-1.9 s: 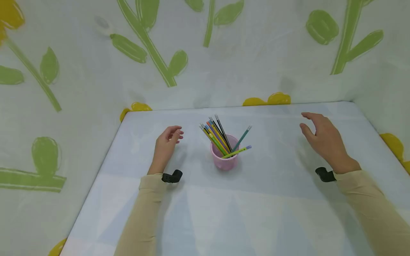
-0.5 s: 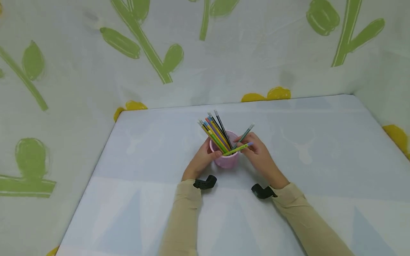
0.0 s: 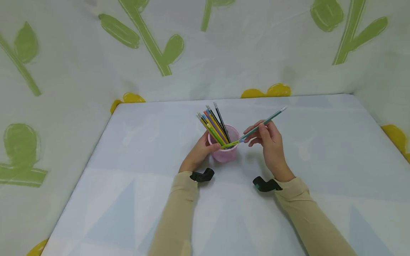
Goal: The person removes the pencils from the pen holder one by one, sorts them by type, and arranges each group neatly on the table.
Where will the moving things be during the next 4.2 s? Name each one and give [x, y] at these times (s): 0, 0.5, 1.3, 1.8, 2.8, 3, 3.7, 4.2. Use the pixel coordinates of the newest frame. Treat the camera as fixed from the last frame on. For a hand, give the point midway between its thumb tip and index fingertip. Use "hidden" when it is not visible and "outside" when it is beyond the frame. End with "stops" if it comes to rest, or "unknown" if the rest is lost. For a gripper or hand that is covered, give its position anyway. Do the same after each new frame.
teal pencil: [263, 124] [281, 121] [273, 143] [272, 145] [273, 147] [274, 149] [270, 148] [270, 148]
right hand: [256, 126] [279, 115] [268, 138] [271, 138] [269, 132] [268, 130] [257, 127] [244, 134]

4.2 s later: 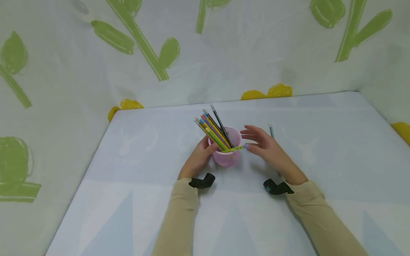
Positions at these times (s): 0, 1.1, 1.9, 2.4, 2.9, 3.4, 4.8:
yellow pencil with blue eraser: hidden hidden hidden [216, 132] [206, 134] [202, 133] [182, 137]
left hand: [216, 135] [211, 131] [210, 131] [209, 133] [198, 126] [190, 123] [172, 122]
right hand: [245, 137] [226, 146] stops

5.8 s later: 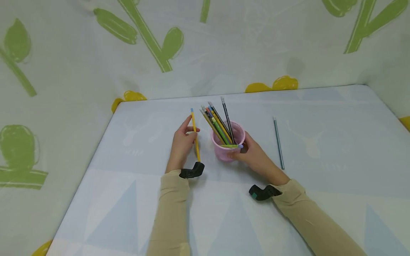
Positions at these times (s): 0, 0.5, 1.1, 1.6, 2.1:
left hand: [192, 124] [196, 130] [195, 134] [192, 135] [192, 132]

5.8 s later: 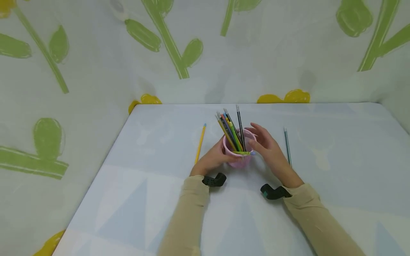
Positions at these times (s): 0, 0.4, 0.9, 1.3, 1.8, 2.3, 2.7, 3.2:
black pencil with silver end: [241, 128] [241, 128] [233, 128] [230, 130] [232, 133] [250, 129] [269, 122] [294, 110]
right hand: [249, 132] [241, 134] [235, 136] [234, 142] [240, 146] [245, 141] [259, 131] [286, 111]

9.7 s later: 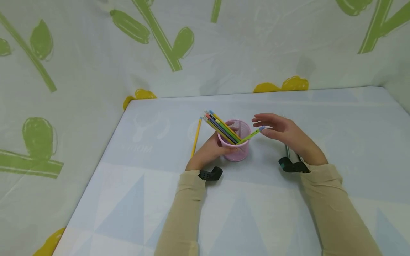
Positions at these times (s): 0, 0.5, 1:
right hand: [258, 124] [244, 129] [238, 131]

